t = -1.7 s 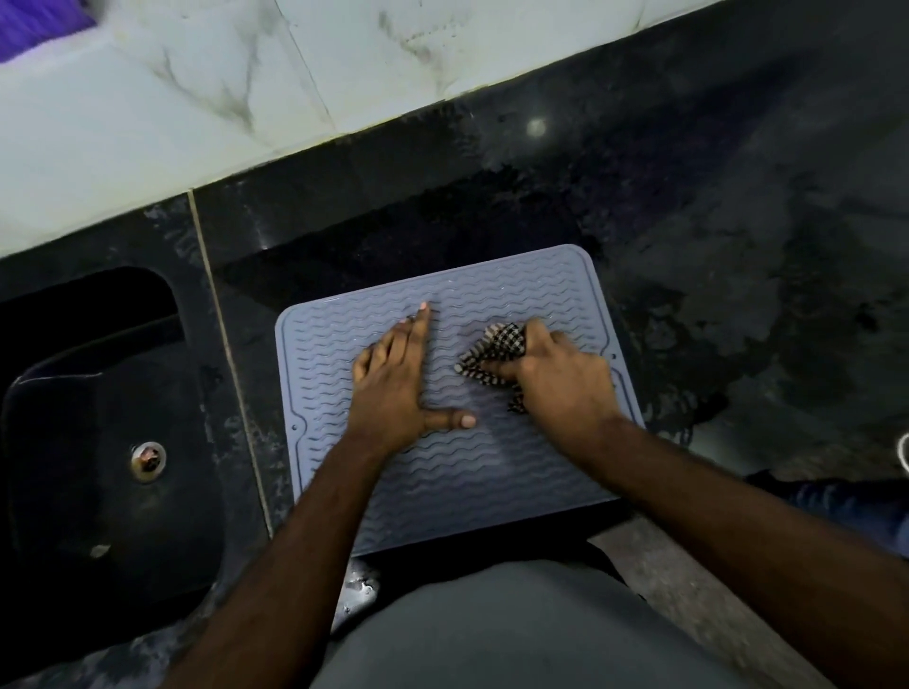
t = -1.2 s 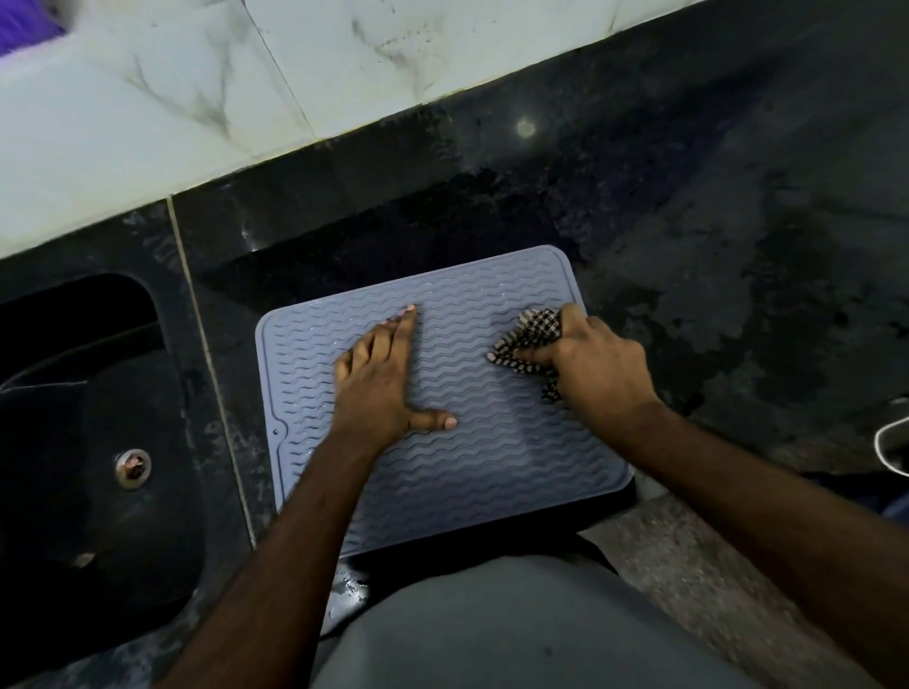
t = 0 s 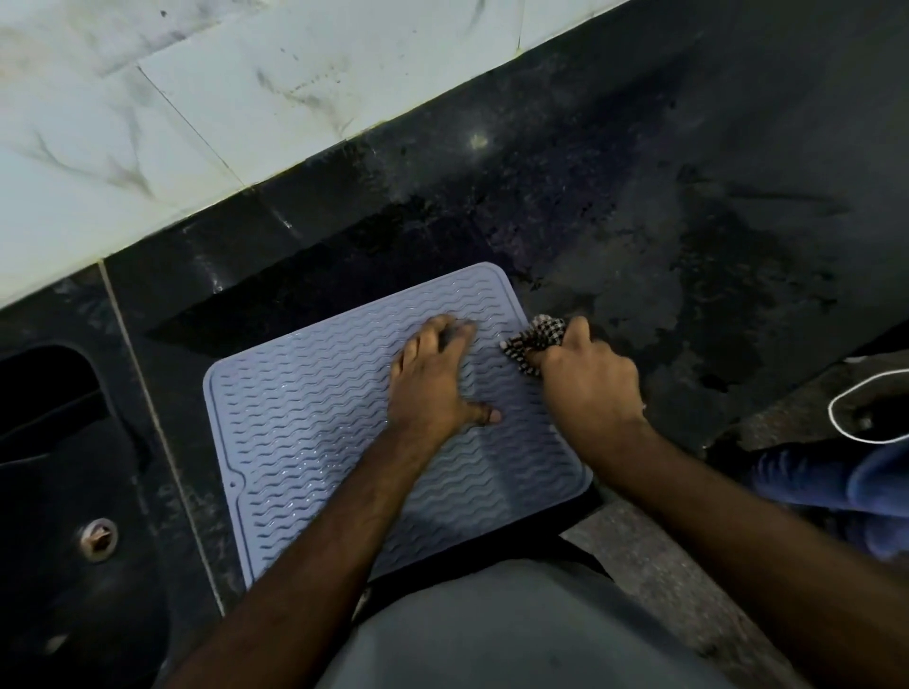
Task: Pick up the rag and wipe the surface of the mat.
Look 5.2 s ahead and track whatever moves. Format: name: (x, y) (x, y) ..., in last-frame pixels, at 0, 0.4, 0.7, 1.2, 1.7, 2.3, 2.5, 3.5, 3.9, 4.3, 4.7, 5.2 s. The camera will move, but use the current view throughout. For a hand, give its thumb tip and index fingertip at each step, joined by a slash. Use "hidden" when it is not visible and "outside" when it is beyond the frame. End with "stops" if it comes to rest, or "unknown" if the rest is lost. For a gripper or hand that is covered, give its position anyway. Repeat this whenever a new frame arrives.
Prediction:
black and white checkered rag: (540, 347) (524, 368) (512, 371) (489, 377) (456, 395) (433, 406) (427, 412) (371, 455) (395, 438) (406, 418) (392, 433) (379, 433)
left hand: (505, 415)/(472, 316) (498, 407)/(473, 317) (488, 401)/(472, 315) (468, 423)/(436, 336) (436, 437)/(401, 353) (391, 470)/(334, 376) (391, 469)/(332, 375) (375, 470)/(334, 378) (388, 472)/(331, 377) (322, 498)/(263, 411) stops
right hand: (542, 363)/(547, 367) (508, 374)/(513, 375) (487, 375)/(497, 373) (478, 383)/(485, 384) (422, 406)/(439, 401) (402, 408)/(421, 401) (394, 412)/(412, 407) (338, 471)/(346, 431) (387, 416)/(385, 401) (376, 437)/(378, 399) (370, 450)/(364, 426) (360, 448)/(357, 427)

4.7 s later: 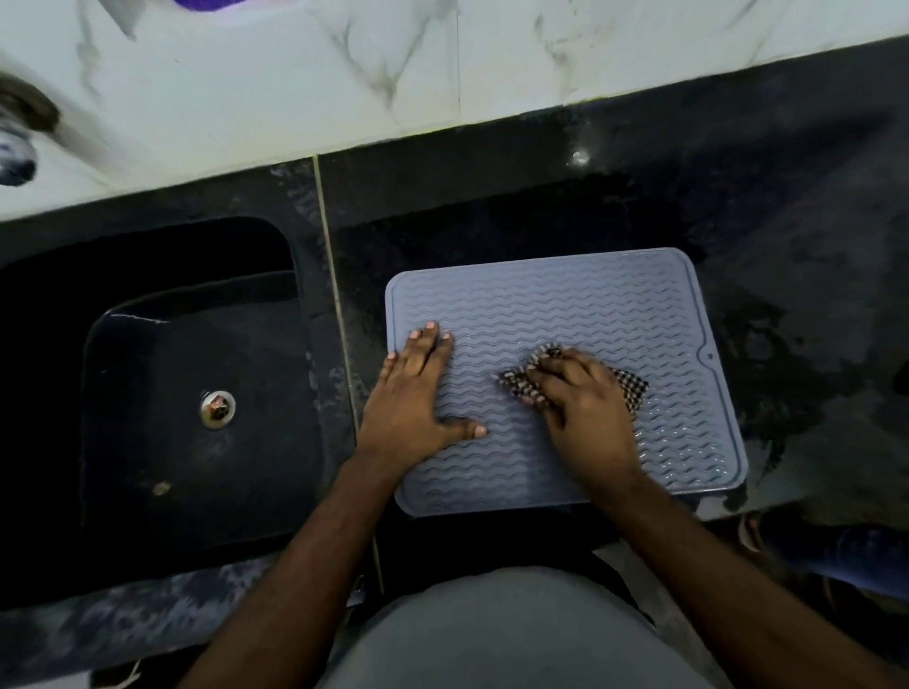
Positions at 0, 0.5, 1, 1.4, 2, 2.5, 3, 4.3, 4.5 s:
black and white checkered rag: (565, 381) (557, 376) (490, 375) (499, 383) (434, 392) (425, 391) (430, 408) (554, 398) (581, 394)
left hand: (489, 422)/(443, 328) (488, 423)/(443, 328) (490, 423)/(442, 328) (459, 422)/(413, 338) (447, 435)/(385, 328) (444, 434)/(381, 328) (415, 407)/(379, 324) (550, 448)/(498, 323) (548, 445)/(499, 321)
right hand: (541, 390)/(535, 367) (539, 384)/(531, 366) (472, 391)/(464, 365) (495, 410)/(471, 369) (445, 418)/(422, 368) (433, 435)/(400, 373) (450, 410)/(412, 392) (565, 399)/(536, 366) (606, 395)/(569, 360)

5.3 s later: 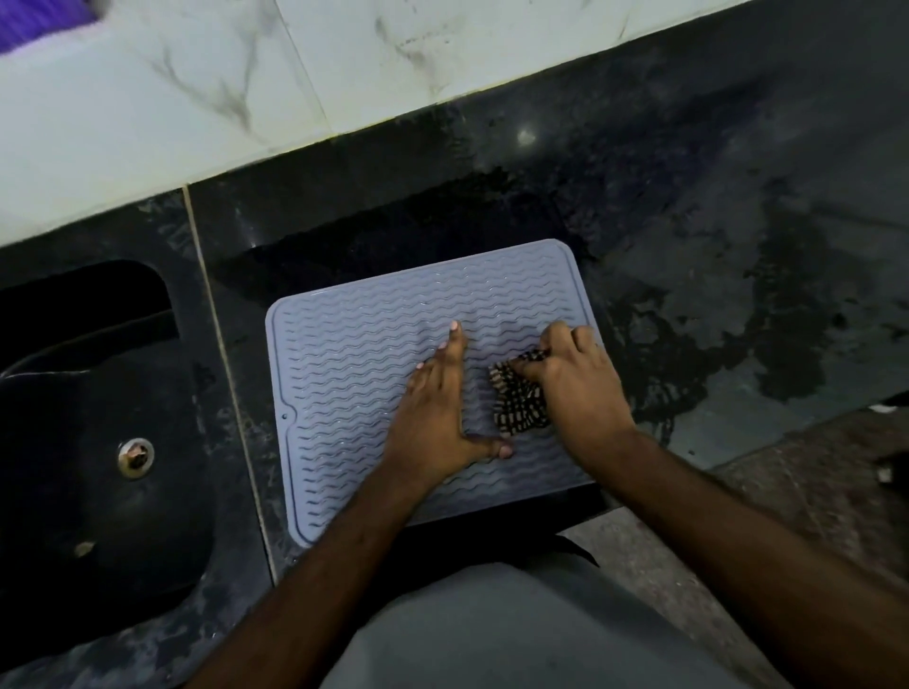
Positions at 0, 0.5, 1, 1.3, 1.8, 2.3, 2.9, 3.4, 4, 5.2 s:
black and white checkered rag: (525, 392) (548, 387) (581, 380) (568, 371) (541, 376) (518, 380) (478, 391) (424, 398) (388, 407) (305, 439)
left hand: (521, 448)/(453, 322) (565, 432)/(506, 306) (562, 425)/(532, 324) (567, 429)/(533, 329) (540, 393)/(525, 322) (504, 434)/(463, 342) (461, 445)/(424, 353) (430, 431)/(404, 357) (391, 470)/(344, 378) (329, 486)/(274, 392)
right hand: (537, 389)/(515, 359) (556, 404)/(546, 360) (603, 376)/(589, 347) (576, 386)/(587, 381) (527, 384)/(540, 388) (504, 391)/(523, 391) (467, 405)/(488, 407) (409, 419)/(427, 416) (379, 428)/(395, 418) (298, 473)/(318, 451)

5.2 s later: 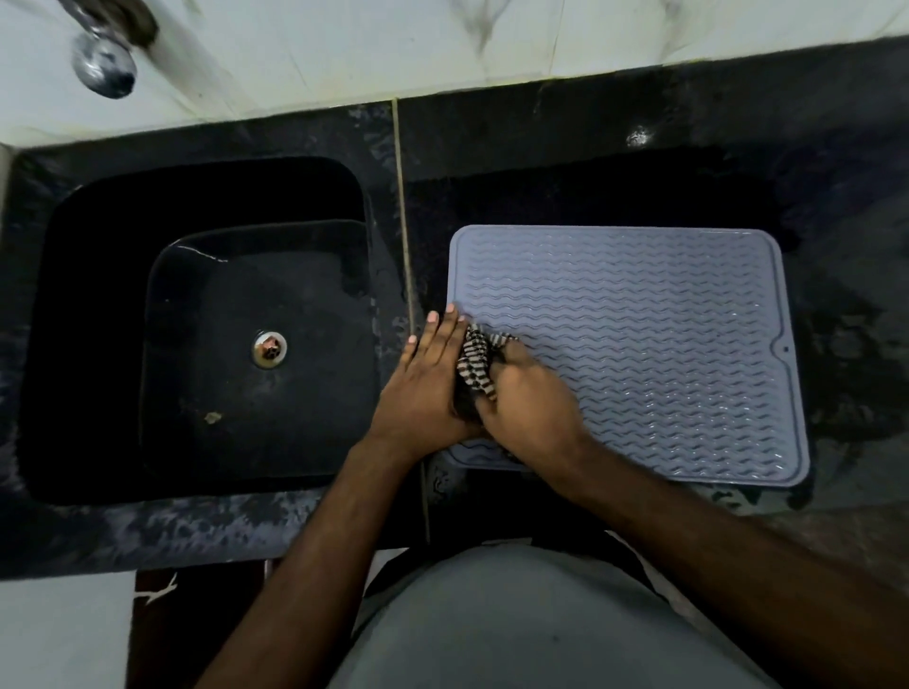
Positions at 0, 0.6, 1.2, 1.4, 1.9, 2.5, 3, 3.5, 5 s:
black and white checkered rag: (484, 364) (491, 379) (485, 388) (498, 380) (504, 375) (543, 385) (522, 369) (478, 361) (552, 377)
left hand: (496, 414)/(460, 312) (441, 370)/(416, 313) (445, 364)/(425, 305) (445, 363)/(450, 315) (461, 365)/(469, 324) (464, 363)/(466, 326) (444, 373)/(456, 320) (437, 374)/(421, 313) (445, 363)/(429, 318)
right hand: (476, 393)/(491, 379) (518, 395)/(466, 386) (497, 391)/(461, 370) (486, 401)/(469, 391) (498, 394)/(497, 395) (556, 395)/(526, 363) (563, 380)/(505, 349) (491, 377)/(446, 364) (575, 392)/(541, 376)

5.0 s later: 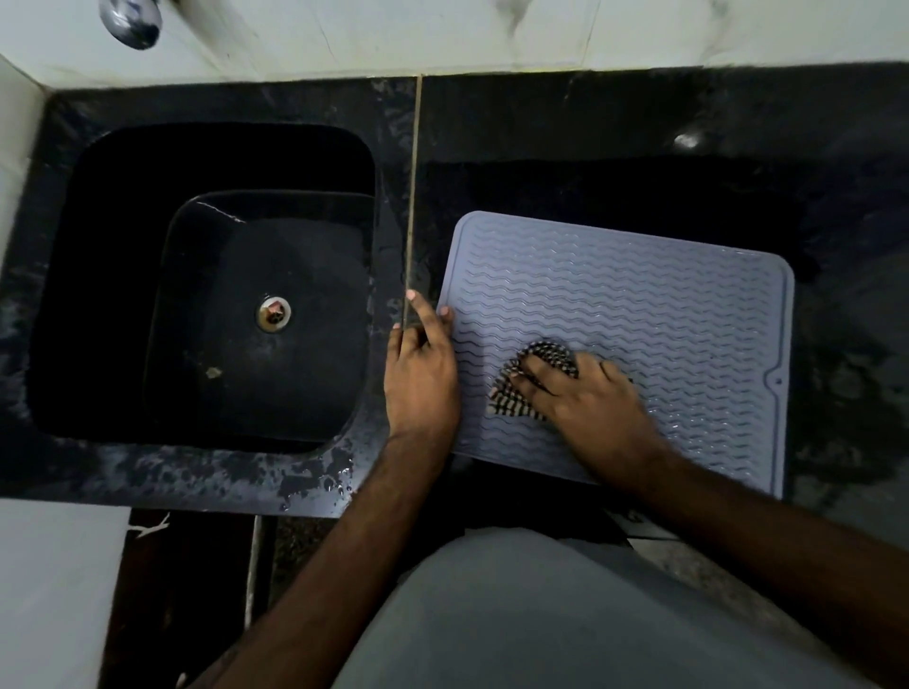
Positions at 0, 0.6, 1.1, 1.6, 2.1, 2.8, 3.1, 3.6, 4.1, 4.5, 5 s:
black and white checkered rag: (535, 378) (569, 378) (635, 398) (740, 423) (769, 438) (685, 426) (678, 427) (599, 403) (518, 387) (484, 382) (445, 376)
left hand: (433, 350)/(423, 303) (549, 368)/(529, 316) (638, 448)/(627, 349) (661, 465)/(647, 341) (667, 465)/(652, 337) (629, 432)/(645, 339) (572, 467)/(583, 353) (557, 437)/(569, 346) (496, 405)/(501, 338) (443, 414)/(442, 342) (412, 411)/(391, 378)
right hand: (555, 396)/(526, 375) (567, 401)/(551, 386) (622, 438)/(620, 413) (746, 438)/(723, 411) (781, 463)/(768, 423) (651, 422)/(650, 425) (659, 438)/(661, 430) (565, 416)/(566, 412) (485, 398)/(488, 396) (456, 392)/(459, 390) (480, 393)/(443, 362)

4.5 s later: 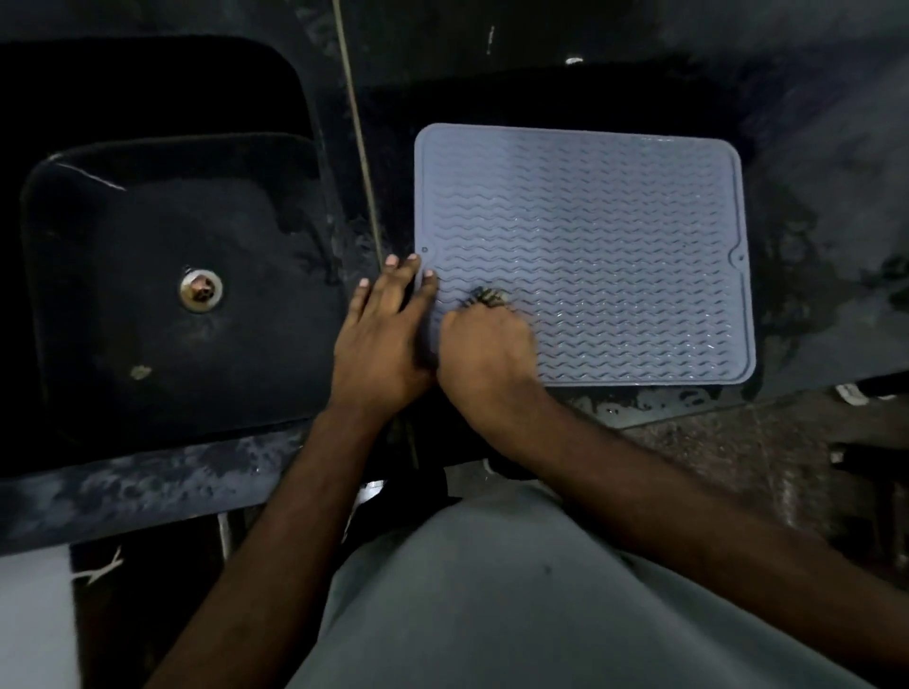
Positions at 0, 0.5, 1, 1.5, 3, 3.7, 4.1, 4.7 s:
black and white checkered rag: (486, 304) (451, 302) (471, 326) (501, 321) (618, 322) (693, 325) (744, 331) (784, 348)
left hand: (448, 347)/(427, 274) (415, 351)/(382, 322) (395, 369)/(410, 344) (408, 348)/(408, 343) (573, 321)/(551, 282) (690, 383)/(651, 291) (688, 375)/(669, 299) (690, 372)/(664, 301)
right hand: (460, 319)/(458, 319) (492, 311)/(444, 288) (493, 355)/(431, 359) (538, 348)/(488, 366) (617, 368)/(582, 358) (665, 384)/(644, 359) (731, 365)/(709, 344) (776, 384)/(746, 352)

